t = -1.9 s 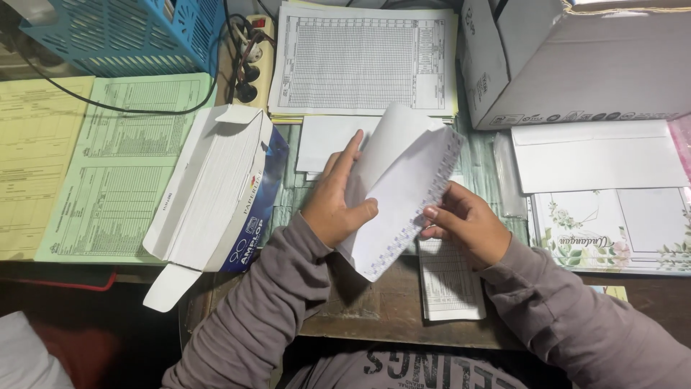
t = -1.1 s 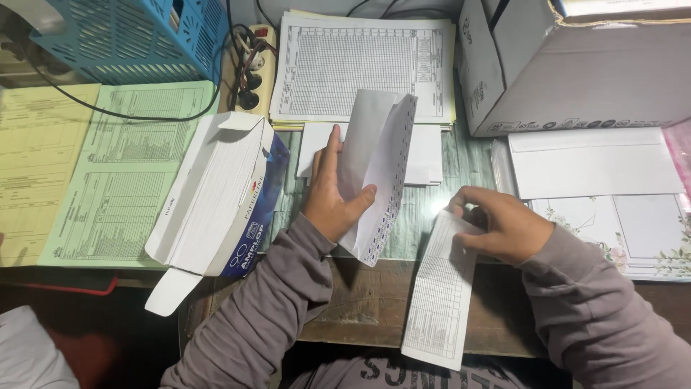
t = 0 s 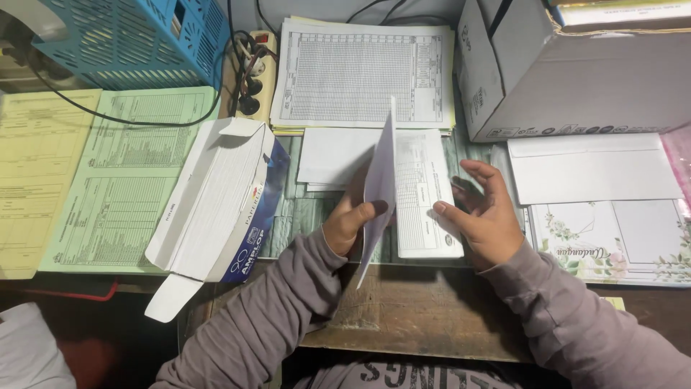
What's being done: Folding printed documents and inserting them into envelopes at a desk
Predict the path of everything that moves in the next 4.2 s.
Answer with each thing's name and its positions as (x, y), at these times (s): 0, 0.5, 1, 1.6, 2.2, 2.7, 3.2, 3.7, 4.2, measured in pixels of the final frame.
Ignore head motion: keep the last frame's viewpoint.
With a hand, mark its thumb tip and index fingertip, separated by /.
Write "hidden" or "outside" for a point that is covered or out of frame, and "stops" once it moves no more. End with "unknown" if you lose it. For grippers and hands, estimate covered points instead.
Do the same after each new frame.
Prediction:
white envelope: (380, 186) (379, 176) (383, 173) (383, 167) (390, 168) (390, 168) (390, 167) (392, 170) (392, 175)
folded printed form: (425, 194) (458, 189) (470, 176) (444, 196) (447, 204) (448, 203) (447, 202) (448, 207) (443, 215)
left hand: (389, 204)/(384, 162) (385, 192)/(340, 132) (391, 196)/(344, 136) (405, 208)/(350, 135) (415, 217)/(346, 135) (417, 217)/(346, 136) (418, 217)/(346, 136) (418, 222)/(347, 135) (416, 222)/(355, 136)
right hand: (439, 201)/(468, 163) (476, 192)/(479, 148) (452, 207)/(484, 148) (437, 215)/(446, 164) (446, 210)/(452, 175) (449, 206)/(453, 177) (450, 207)/(453, 176) (444, 208)/(450, 159) (441, 212)/(445, 161)

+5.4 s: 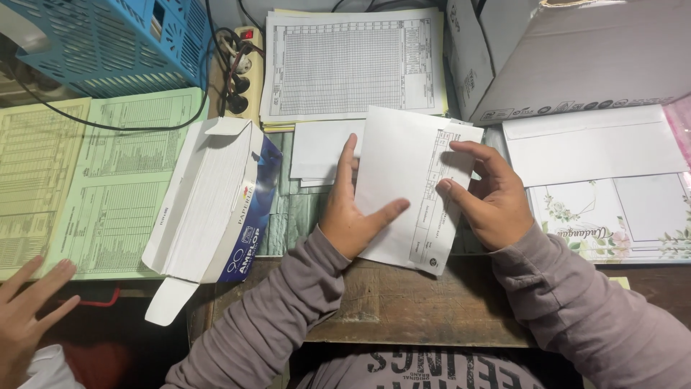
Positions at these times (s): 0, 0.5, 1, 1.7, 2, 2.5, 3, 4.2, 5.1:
white envelope: (394, 182) (382, 183) (401, 195) (382, 185) (384, 201) (396, 216) (379, 147) (352, 145) (352, 145)
folded printed form: (438, 197) (430, 184) hidden hidden hidden hidden hidden hidden hidden
white printed table sheet: (352, 67) (352, 67) (352, 67) (352, 67) (352, 67) (352, 67) (352, 67) (340, 69) (340, 108)
left hand: (406, 205)/(351, 136) (377, 178)/(364, 149) (396, 195)/(387, 163) (387, 187)/(372, 158) (396, 202)/(370, 157) (392, 224)/(380, 157) (348, 172)/(367, 159) (395, 194)/(374, 140) (362, 173)/(345, 142)
right hand: (444, 182)/(452, 141) (451, 194)/(473, 132) (436, 198)/(433, 161) (474, 166)/(438, 197) (430, 211)/(411, 187) (433, 196)/(430, 195) (430, 184)/(405, 186) (421, 114)/(404, 92) (424, 150)/(417, 149)

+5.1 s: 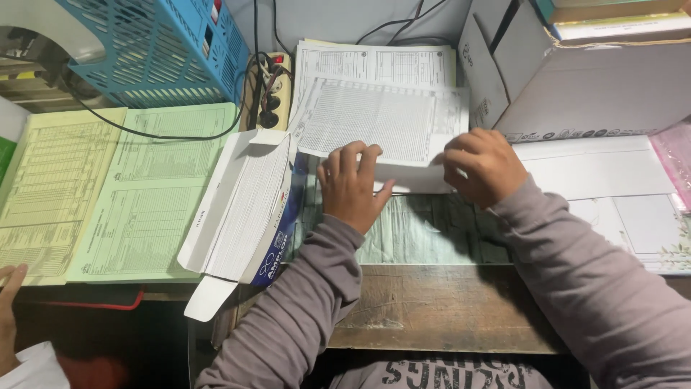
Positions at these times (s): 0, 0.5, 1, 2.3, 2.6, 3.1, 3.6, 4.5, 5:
white printed table sheet: (380, 121) (453, 164) (447, 218) (453, 256) (448, 258) (429, 249) (413, 251) (419, 255) (418, 255)
left hand: (389, 184)/(377, 153) (329, 203)/(361, 181) (347, 172)/(319, 128) (408, 296)/(431, 238) (423, 299)/(432, 241) (418, 288)/(422, 229) (414, 278)/(409, 209) (400, 287)/(411, 233) (445, 308)/(437, 224)
right hand: (449, 164)/(442, 162) (577, 181)/(579, 172) (551, 174)/(559, 128) (496, 215)/(498, 170) (487, 210)/(493, 179) (467, 251)/(452, 219) (439, 277)/(420, 222) (448, 294)/(434, 228) (444, 295)/(436, 223)

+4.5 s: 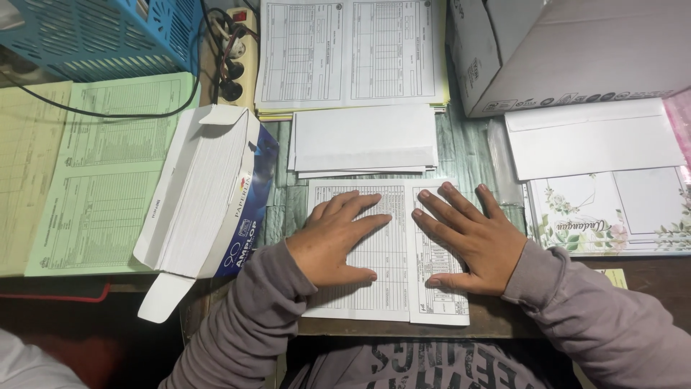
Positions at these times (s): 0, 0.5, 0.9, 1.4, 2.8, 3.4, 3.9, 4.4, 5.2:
white printed table sheet: (387, 252) (385, 250) (386, 249) (388, 248) (389, 248) (388, 248) (388, 241) (409, 172) (416, 229)
left hand: (372, 279)/(385, 221) (419, 301)/(414, 210) (416, 304)/(413, 206) (417, 304)/(414, 206) (420, 307)/(411, 209) (419, 305)/(413, 206) (421, 293)/(411, 188) (310, 196)/(294, 126) (350, 254)/(379, 189)
right hand: (426, 283)/(412, 214) (422, 284)/(414, 208) (454, 319)/(444, 235) (481, 326)/(459, 285) (474, 219)/(453, 191) (464, 201)/(457, 172) (442, 218)/(477, 142) (491, 195)/(484, 179) (478, 239)/(459, 244)

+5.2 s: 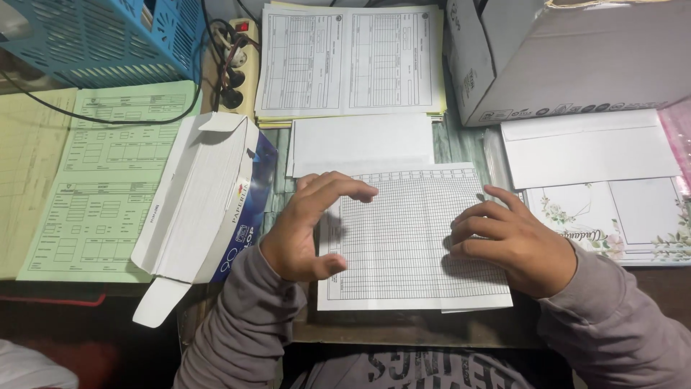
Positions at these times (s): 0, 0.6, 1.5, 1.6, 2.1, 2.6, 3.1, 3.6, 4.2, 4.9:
white printed table sheet: (410, 238) (410, 252) (388, 258) (386, 260) (378, 252) (377, 254) (377, 252) (375, 249) (378, 251) (385, 255)
left hand: (341, 262)/(373, 197) (403, 291)/(416, 230) (381, 245)/(391, 195) (383, 255)/(396, 199) (389, 268)/(382, 201) (386, 279)/(385, 201) (392, 288)/(391, 201) (389, 287)/(387, 201) (394, 287)/(389, 202) (402, 292)/(396, 190)
right hand: (473, 248)/(455, 253) (468, 230)/(458, 234) (419, 285)/(413, 257) (418, 285)/(413, 260) (418, 267)/(413, 212) (416, 274)/(409, 207) (441, 274)/(425, 222) unknown

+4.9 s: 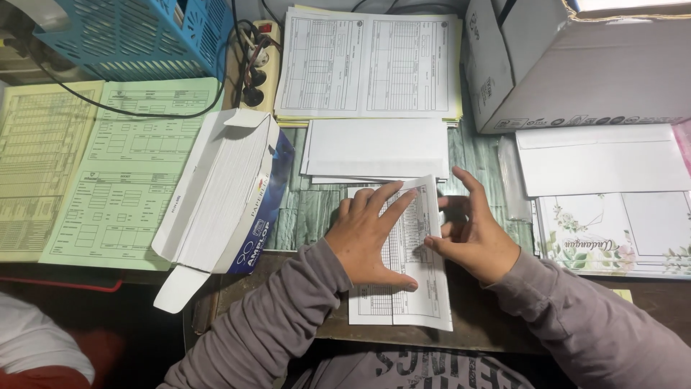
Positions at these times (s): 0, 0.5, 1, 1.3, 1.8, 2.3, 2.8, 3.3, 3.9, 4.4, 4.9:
white printed table sheet: (399, 254) (487, 232) (402, 241) (400, 262) (415, 255) (415, 251) (416, 257) (425, 261) (420, 264) (424, 255) (425, 257)
left hand: (416, 290)/(413, 191) (346, 183)/(352, 146) (374, 222)/(363, 183) (380, 237)/(363, 209) (391, 213)/(399, 215) (409, 253)/(417, 217) (412, 289)/(420, 216) (410, 289)/(411, 202) (406, 305)/(407, 201) (399, 314)/(413, 201) (410, 305)/(415, 201)
right hand: (428, 242)/(457, 171) (487, 245)/(491, 210) (449, 295)/(429, 266) (427, 269)/(421, 222) (428, 254)/(417, 221) (441, 250)/(433, 214) (430, 261)/(422, 211) (451, 256)/(430, 221) (431, 271)/(399, 237) (453, 388)/(401, 330) (544, 206)/(549, 168)

